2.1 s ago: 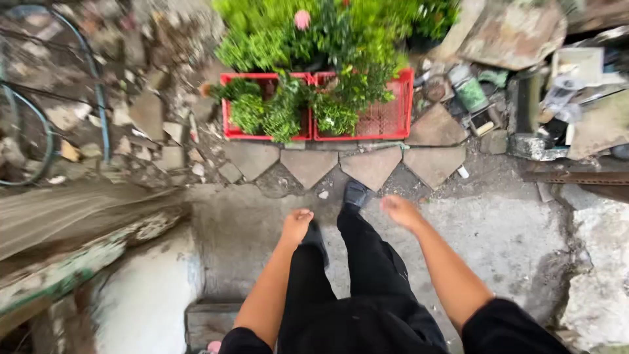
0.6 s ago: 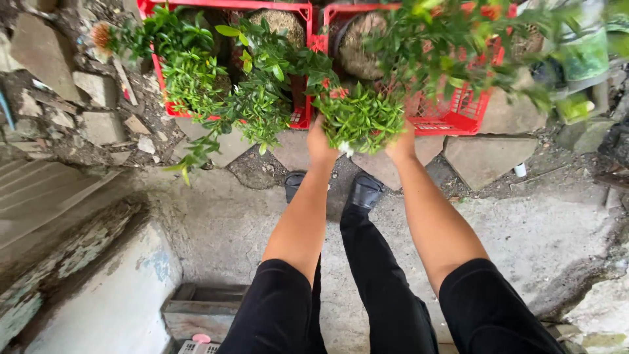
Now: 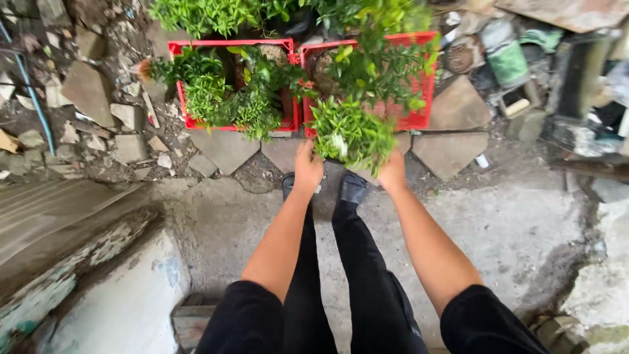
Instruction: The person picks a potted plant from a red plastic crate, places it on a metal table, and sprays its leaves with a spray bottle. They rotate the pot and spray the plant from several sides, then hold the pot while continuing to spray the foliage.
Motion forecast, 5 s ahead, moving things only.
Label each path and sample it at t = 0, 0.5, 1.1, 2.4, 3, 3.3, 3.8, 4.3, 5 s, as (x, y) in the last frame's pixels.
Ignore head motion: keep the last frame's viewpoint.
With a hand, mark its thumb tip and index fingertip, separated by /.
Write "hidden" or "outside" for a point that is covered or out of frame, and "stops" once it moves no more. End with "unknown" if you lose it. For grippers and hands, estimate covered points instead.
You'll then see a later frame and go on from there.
small white-flowered plant in a black pot: (352, 136) (409, 229) outside outside outside outside outside outside outside
left hand: (318, 152)/(317, 138) (357, 242)/(353, 242) outside outside outside outside outside outside outside
right hand: (377, 153)/(378, 145) (443, 240)/(435, 230) outside outside outside outside outside outside outside

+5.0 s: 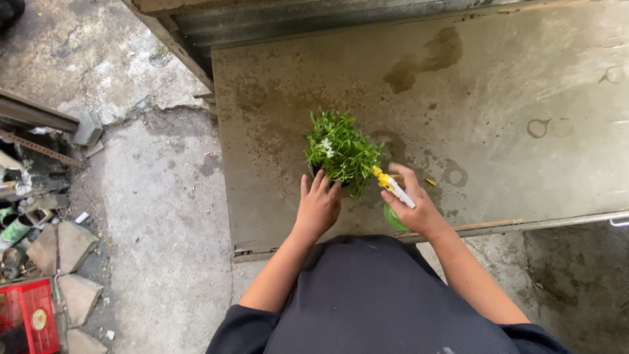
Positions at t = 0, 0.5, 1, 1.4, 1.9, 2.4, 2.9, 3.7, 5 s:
green spray bottle with yellow and white trigger head: (396, 201) (393, 211) (390, 213) (392, 214) (396, 213) (393, 214) (399, 206) stops
left hand: (336, 201)/(338, 180) (336, 200)/(337, 181) (323, 170)/(322, 167) (334, 175)/(329, 168) (310, 170)/(314, 166) (329, 159)/(325, 141) (323, 161)/(321, 151) (332, 157)/(324, 148) (329, 157)/(324, 150)
right hand: (384, 193)/(392, 172) (373, 205)/(375, 187) (366, 209)/(372, 189) (366, 212)/(371, 192) (371, 207)/(378, 189) (369, 207)/(373, 188) (377, 200)/(382, 182) (378, 203)/(383, 187) (377, 204)/(381, 189)

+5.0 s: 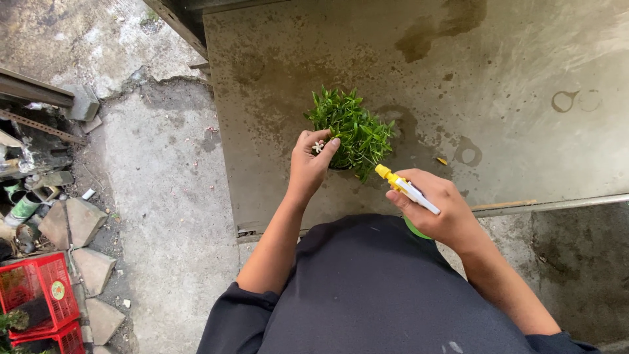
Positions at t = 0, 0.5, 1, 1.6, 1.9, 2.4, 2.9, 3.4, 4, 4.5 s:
small white-flowered plant in a black pot: (349, 131) (349, 133) (350, 133) (351, 131) (350, 134) (350, 135) (352, 133) (356, 139) stops
green spray bottle with yellow and white trigger head: (415, 203) (413, 200) (417, 203) (415, 205) (413, 203) (414, 203) (426, 194) (431, 196) (420, 199) (416, 198)
left hand: (336, 142)/(331, 134) (339, 145)/(336, 136) (337, 141)/(332, 133) (325, 147)/(326, 140) (333, 155)/(333, 147) (322, 158)/(327, 144) (342, 143)/(333, 130) (348, 133)/(335, 102) (343, 137)/(338, 116) (337, 131)/(334, 116)
right hand: (388, 195)/(393, 178) (388, 192)/(392, 174) (391, 196)/(395, 177) (389, 198)/(393, 178) (387, 197)/(391, 179) (389, 196)/(395, 179) (401, 182)/(406, 162) (405, 186)/(411, 168) (394, 190)/(399, 170) (390, 187)/(395, 168)

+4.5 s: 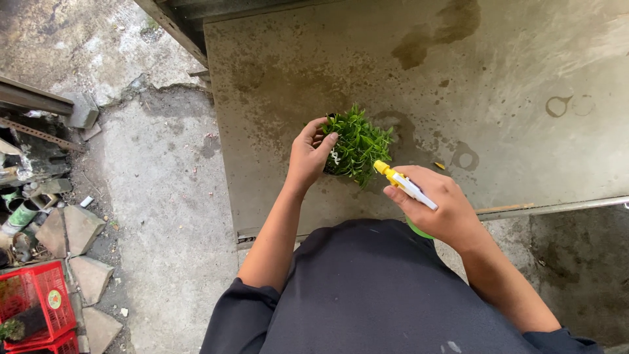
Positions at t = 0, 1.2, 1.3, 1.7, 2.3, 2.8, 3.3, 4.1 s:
green spray bottle with yellow and white trigger head: (414, 200) (418, 201) (420, 204) (421, 200) (429, 199) (433, 202) (432, 206) (446, 179)
left hand: (335, 134)/(332, 120) (337, 131)/(334, 122) (335, 132)/(332, 123) (335, 134)/(335, 128) (326, 130)/(312, 108) (355, 152)/(349, 127) (341, 168)/(341, 148) (358, 169)/(362, 155)
right hand: (388, 189)/(393, 171) (394, 192)/(398, 172) (395, 195)/(400, 176) (394, 192)/(400, 174) (404, 192)/(409, 173) (408, 194)/(413, 175) (406, 198)/(411, 182) (420, 176)/(418, 163)

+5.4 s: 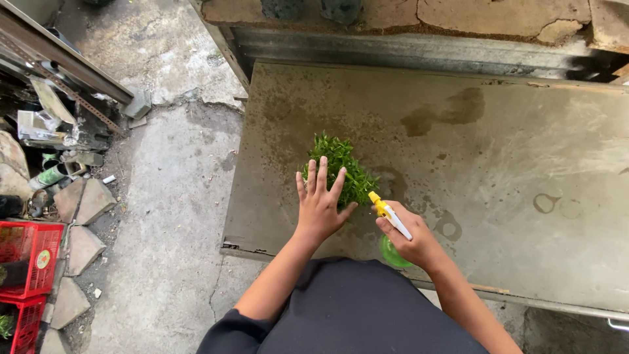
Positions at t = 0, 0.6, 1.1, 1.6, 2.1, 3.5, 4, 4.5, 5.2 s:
green spray bottle with yellow and white trigger head: (394, 232) (387, 230) (389, 236) (389, 237) (389, 240) (362, 250) (358, 252) (361, 252) (366, 252)
left hand: (355, 204)/(344, 169) (342, 202)/(335, 170) (341, 203)/(335, 170) (339, 203)/(334, 171) (339, 202)/(334, 170) (321, 196)/(322, 187) (320, 199)/(319, 191) (317, 198)/(316, 189) (325, 211)/(324, 187)
right hand: (379, 221)/(378, 206) (381, 228)/(368, 205) (385, 235)/(371, 213) (384, 236)/(370, 215) (384, 238)/(370, 219) (359, 247)/(349, 224) (355, 250)/(345, 228) (358, 250)/(348, 226) (365, 248)/(357, 226)

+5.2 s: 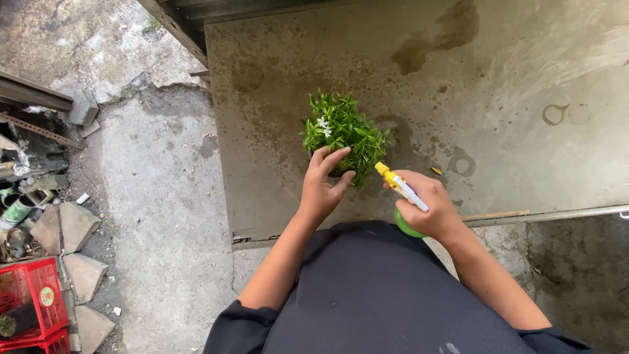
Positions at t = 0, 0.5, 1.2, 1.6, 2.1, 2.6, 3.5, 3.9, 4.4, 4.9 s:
green spray bottle with yellow and white trigger head: (407, 202) (413, 183) (406, 199) stops
left hand: (352, 174)/(345, 149) (341, 165)/(338, 159) (335, 156)/(337, 149) (339, 162)/(340, 151) (341, 163)/(340, 153) (340, 163)/(341, 153) (327, 153)/(328, 135) (326, 153)/(326, 147) (324, 153)/(315, 145) (322, 151)/(326, 144)
right hand: (404, 198)/(390, 179) (408, 181)/(394, 158) (402, 196)/(385, 179) (397, 199)/(381, 184) (401, 202)/(385, 183) (403, 200)/(388, 185) (401, 198)/(390, 182) (401, 198)/(391, 188) (398, 199)/(387, 184) (397, 199)/(384, 183)

